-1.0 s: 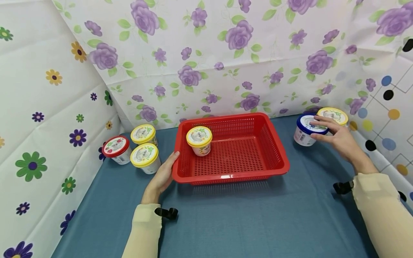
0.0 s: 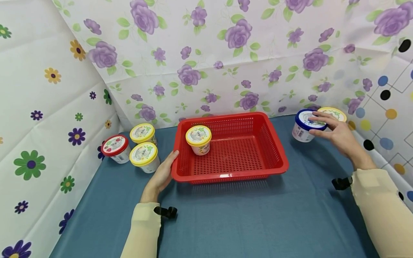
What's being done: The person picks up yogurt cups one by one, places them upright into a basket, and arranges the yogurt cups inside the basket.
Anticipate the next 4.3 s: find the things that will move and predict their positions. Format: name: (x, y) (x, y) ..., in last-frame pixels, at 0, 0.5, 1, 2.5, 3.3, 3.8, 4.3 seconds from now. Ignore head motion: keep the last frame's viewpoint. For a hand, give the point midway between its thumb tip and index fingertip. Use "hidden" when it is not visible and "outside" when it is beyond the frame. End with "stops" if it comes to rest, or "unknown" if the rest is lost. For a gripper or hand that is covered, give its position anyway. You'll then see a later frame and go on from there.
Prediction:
yogurt cup with blue lid: (308, 125) (307, 125) (303, 120) (275, 98) (244, 107) (231, 118) (228, 125)
right hand: (304, 124) (303, 123) (300, 118) (273, 99) (243, 106) (231, 115) (227, 122)

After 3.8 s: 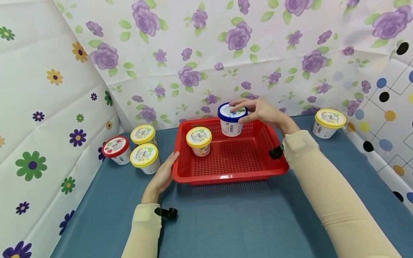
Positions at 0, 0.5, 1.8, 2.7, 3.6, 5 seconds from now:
yogurt cup with blue lid: (232, 119) (228, 126) (227, 137) stops
right hand: (232, 116) (227, 123) (224, 137) (223, 138) (222, 140) (237, 114)

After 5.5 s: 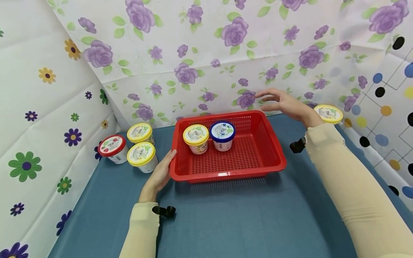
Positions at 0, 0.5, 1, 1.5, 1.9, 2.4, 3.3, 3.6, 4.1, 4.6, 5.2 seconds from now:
right hand: (255, 104) (260, 107) (261, 108) (267, 108) (273, 109) (288, 109) (308, 110) (312, 111) (318, 113) (322, 116) (322, 116)

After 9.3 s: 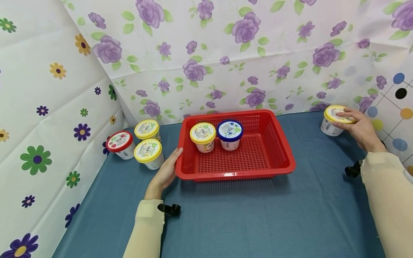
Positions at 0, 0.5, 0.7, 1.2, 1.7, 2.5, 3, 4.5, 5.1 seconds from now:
yogurt cup with yellow lid: (336, 120) (336, 120) (336, 120) (337, 120) (337, 120) (337, 120) (336, 117) (333, 103) (328, 96)

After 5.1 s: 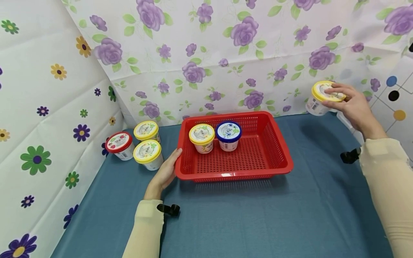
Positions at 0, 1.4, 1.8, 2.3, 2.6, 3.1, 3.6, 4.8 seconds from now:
yogurt cup with yellow lid: (324, 97) (310, 90) (305, 88) (299, 89) (294, 88) (285, 88) (281, 89) (258, 100)
right hand: (319, 95) (305, 89) (300, 88) (294, 88) (289, 87) (282, 88) (278, 89) (256, 98)

